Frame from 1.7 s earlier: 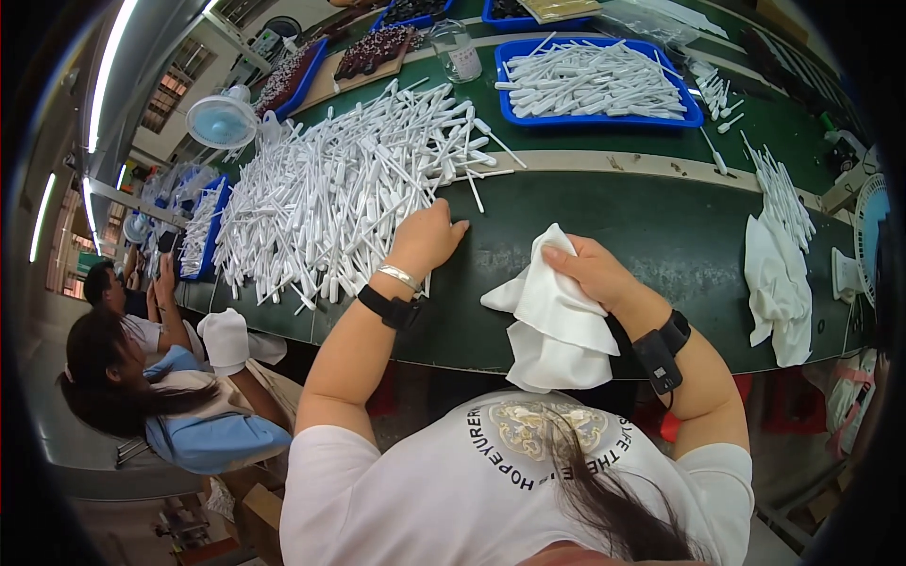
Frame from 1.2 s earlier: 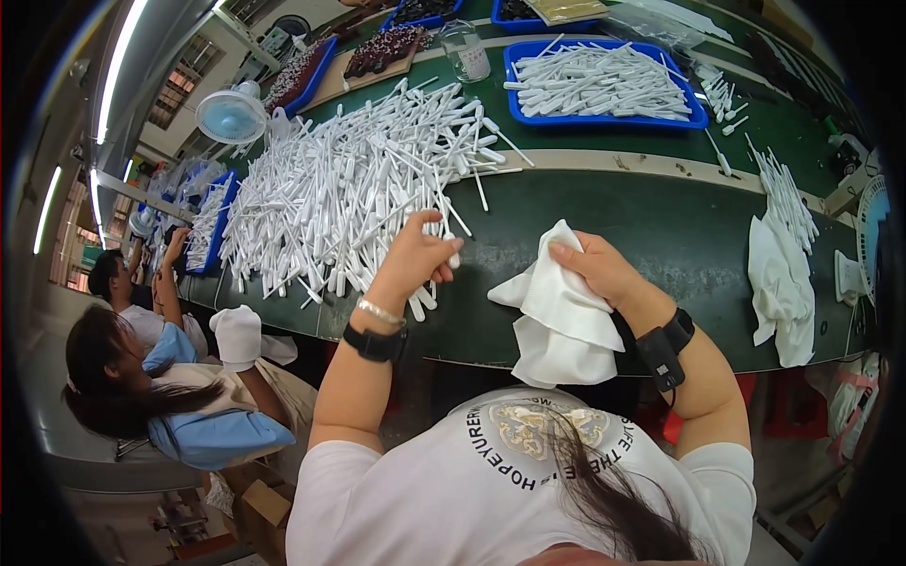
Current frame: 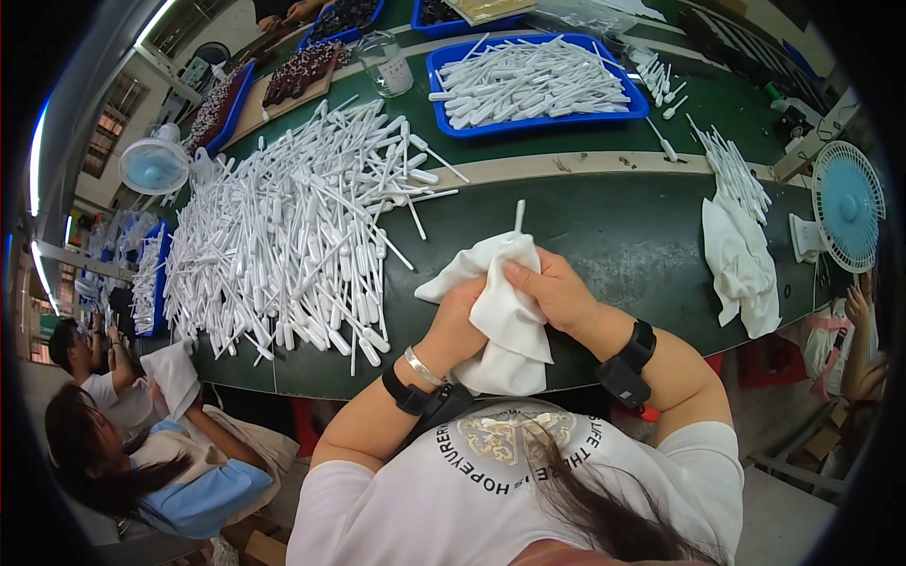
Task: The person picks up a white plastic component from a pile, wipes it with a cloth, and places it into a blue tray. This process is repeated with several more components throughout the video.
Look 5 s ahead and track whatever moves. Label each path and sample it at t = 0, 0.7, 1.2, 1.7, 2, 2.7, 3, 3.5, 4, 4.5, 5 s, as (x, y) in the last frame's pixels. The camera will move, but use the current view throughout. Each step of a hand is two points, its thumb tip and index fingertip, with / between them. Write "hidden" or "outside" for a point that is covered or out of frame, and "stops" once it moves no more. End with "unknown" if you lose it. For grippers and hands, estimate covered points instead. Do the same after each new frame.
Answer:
white wiping cloth: (501, 314) (506, 306) (537, 261) (493, 314) (502, 348) (506, 350) (508, 349) (506, 354) (508, 346) (527, 330) (526, 337)
white plastic stick component: (515, 238) (540, 229) (507, 285) (545, 238) (466, 273) (459, 274) (445, 283) (445, 277) (469, 271) (509, 130) (498, 90)
left hand: (514, 307)/(514, 289) (499, 289)/(509, 284) (499, 293)/(511, 297) (489, 279)/(490, 256) (464, 276)/(471, 259) (479, 273)/(483, 280) (449, 274)/(459, 283) (452, 270)/(460, 278) (490, 286)/(486, 270) (497, 161)/(498, 141) (490, 112)/(500, 92)
right hand: (511, 266)/(494, 256) (524, 253)/(512, 236) (579, 204)/(563, 192) (513, 274)/(498, 258) (500, 302)/(496, 284) (494, 294)/(484, 285) (499, 294)/(483, 301) (490, 308)/(481, 289) (496, 289)/(481, 285) (509, 256)/(491, 268) (493, 277)/(481, 289)

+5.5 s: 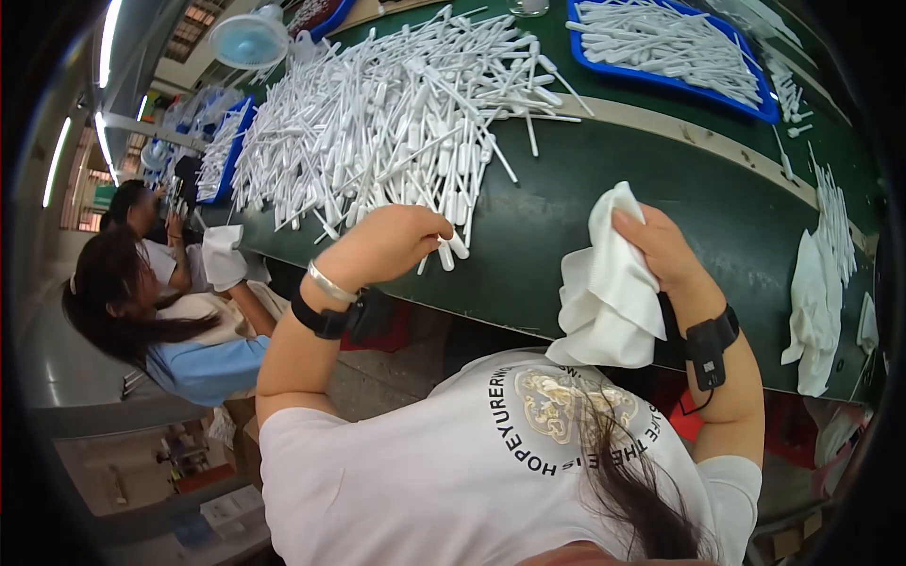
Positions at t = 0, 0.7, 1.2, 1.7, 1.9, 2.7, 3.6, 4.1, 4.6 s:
white wiping cloth: (612, 290) (611, 287) (615, 286) (604, 263) (611, 262) (601, 260) (607, 263) (602, 271) (621, 255)
white plastic stick component: hidden (423, 209) (381, 223) (636, 176) (643, 179) (627, 171) (633, 173) (642, 186) (674, 178)
left hand: (443, 246)/(447, 236) (443, 232)/(422, 233) (387, 233)/(386, 227) (617, 233)/(624, 229) (614, 239)/(622, 242) (601, 220)/(607, 220) (609, 240)/(618, 239) (610, 248)/(615, 236) (607, 244)/(626, 248)
right hand: (616, 212)/(601, 219) (619, 212)/(603, 218) (621, 214)/(601, 215) (629, 203)/(611, 191) (632, 211)/(612, 198) (627, 220)/(614, 201) (630, 216)/(619, 193) (625, 211)/(621, 202) (646, 199)/(634, 197)

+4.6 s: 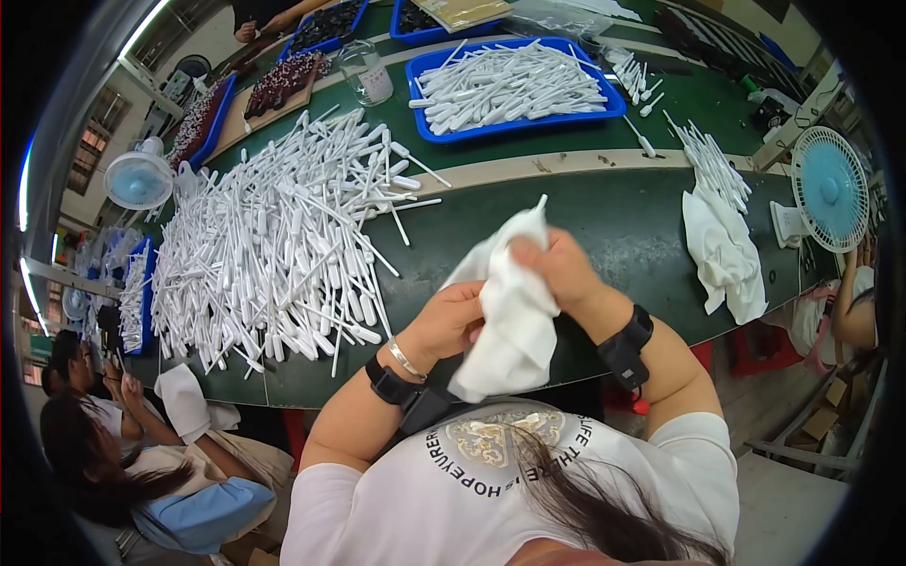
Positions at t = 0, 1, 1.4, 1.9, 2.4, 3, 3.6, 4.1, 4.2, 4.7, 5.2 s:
white wiping cloth: (510, 304) (486, 323) (494, 340) (496, 341) (501, 328) (499, 340) (495, 323) stops
white plastic stick component: (535, 215) (496, 240) (426, 258) (441, 266) (444, 268) (526, 292) (474, 87) hidden hidden hidden hidden
white plastic stick component: hidden hidden hidden hidden hidden hidden hidden hidden hidden (347, 331) (463, 252)
left hand: (495, 299)/(514, 294) (459, 283)/(469, 252) (425, 257)/(444, 257) (461, 277)/(468, 273) (454, 274)/(457, 267) (497, 283)/(507, 270) (480, 110)/(473, 93) (360, 343)/(362, 330) (356, 346)/(354, 334) (366, 338)/(352, 329) (451, 298)/(447, 290)
right hand: (515, 247)/(505, 249) (491, 297)/(480, 273) (491, 302)/(479, 283) (491, 298)/(481, 281) (500, 278)/(482, 272) (493, 258)/(477, 258) (489, 261)/(480, 259) (494, 260)/(483, 256) (494, 258)/(484, 256) (500, 257)/(489, 255) (505, 260)/(485, 254)

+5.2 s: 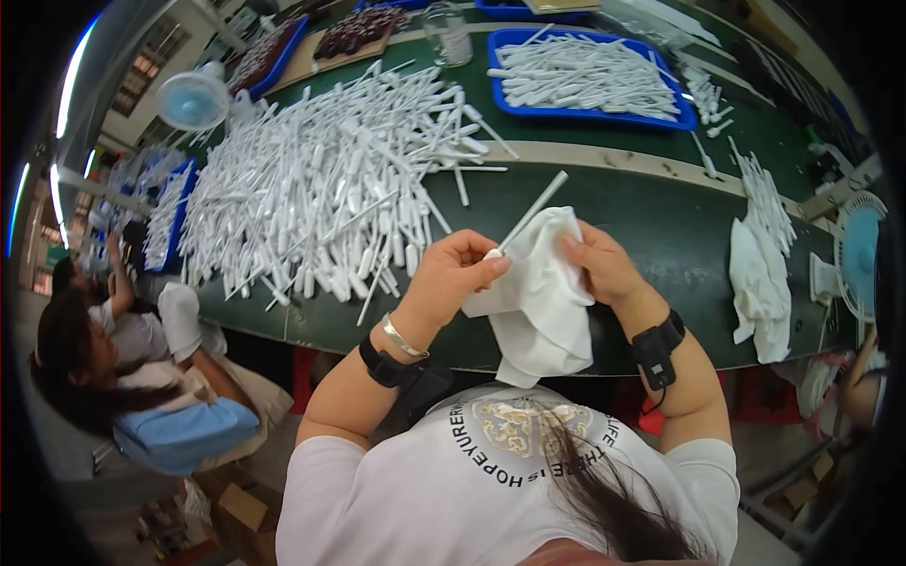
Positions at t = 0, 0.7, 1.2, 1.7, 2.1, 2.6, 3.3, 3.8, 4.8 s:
white wiping cloth: (544, 297) (555, 295) (550, 290) (536, 295) (555, 263) (561, 261) (529, 283) (532, 309) (533, 318)
white plastic stick component: (524, 221) (557, 212) (528, 193) (559, 205) (578, 232) (590, 232) (566, 211) (482, 215) (503, 228)
left hand: (502, 263)/(499, 255) (529, 261)/(534, 257) (517, 233)/(524, 229) (545, 260)/(549, 251) (545, 271)/(548, 265) (544, 256)/(558, 270) (544, 259)/(537, 226) (489, 212)/(502, 216) (525, 240)/(527, 243)
right hand: (563, 238)/(543, 228) (566, 239)/(550, 230) (578, 221)/(551, 225) (555, 238)/(541, 232) (588, 212)/(577, 205) (597, 215)/(581, 203) (551, 244)/(544, 228) (540, 264)/(538, 251) (533, 268)/(529, 253)

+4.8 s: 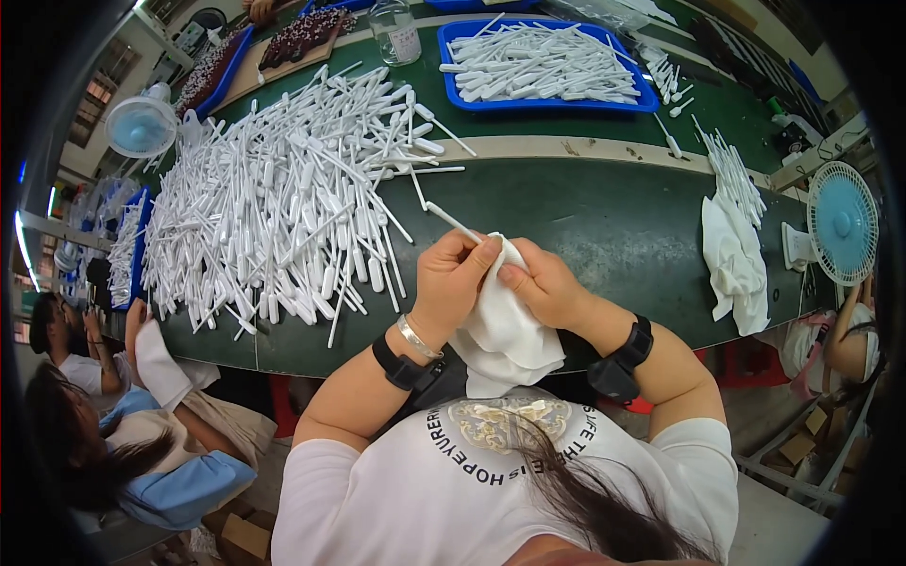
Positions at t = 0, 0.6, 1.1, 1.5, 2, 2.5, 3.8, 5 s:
white wiping cloth: (507, 323) (519, 322) (531, 281) (523, 270) (525, 291) (527, 289) (527, 308) (551, 286)
white plastic stick component: (467, 233) (529, 215) (509, 241) (463, 132) (512, 48) hidden hidden hidden
white plastic stick component: hidden hidden hidden hidden hidden hidden (477, 187) (545, 231)
left hand: (491, 244)/(494, 247) (495, 250)/(499, 231) (471, 272)/(473, 255) (470, 137)/(462, 129) (516, 72)/(520, 49) (380, 260)/(382, 256) (475, 219)/(491, 226) (518, 268)/(537, 280)
right hand: (502, 272)/(496, 256) (519, 244)/(500, 249) (550, 211)/(539, 213) (559, 188)/(544, 203) (536, 205)/(526, 222) (540, 207)/(527, 215) (538, 246)/(518, 236) (563, 226)/(558, 216)

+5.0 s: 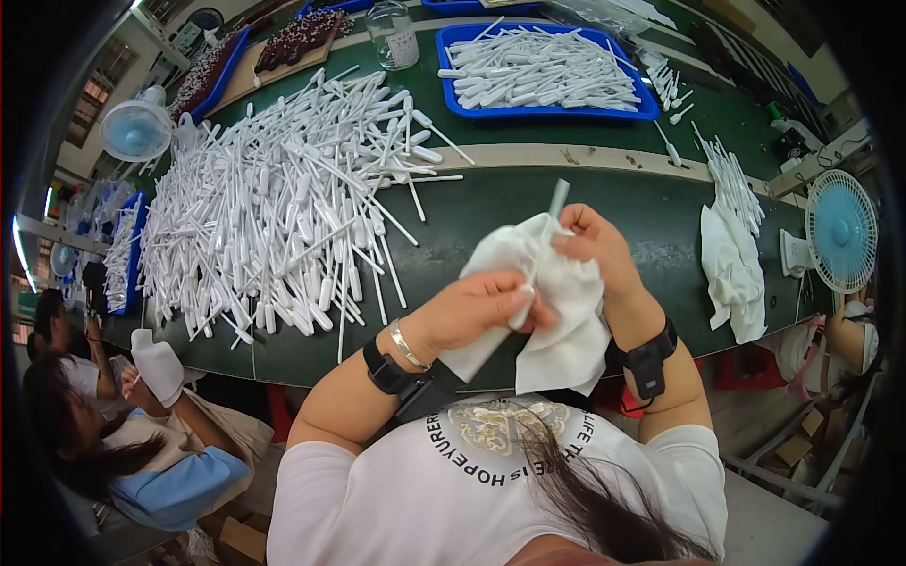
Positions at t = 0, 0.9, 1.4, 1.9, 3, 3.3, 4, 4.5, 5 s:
white wiping cloth: (549, 297) (522, 306) (526, 294) (519, 295) (528, 282) (545, 264) (570, 239) (521, 294) (518, 327)
white plastic stick component: (544, 243) (500, 220) (503, 218) (520, 213) (559, 225) (550, 230) (524, 244) (520, 224) (472, 244)
left hand: (516, 281)/(535, 292) (496, 259)/(509, 265) (497, 258)/(508, 261) (506, 272)/(505, 251) (509, 295)/(509, 275) (509, 291)/(511, 279) (477, 264)/(494, 285) (513, 267)/(520, 289) (491, 251)/(500, 255)
right hand: (562, 237)/(556, 227) (526, 268)/(513, 248) (539, 251)/(530, 243) (527, 252)/(515, 242) (540, 245)/(528, 230) (563, 220)/(550, 208) (605, 212)/(585, 193) (521, 265)/(500, 256) (510, 274)/(494, 270)

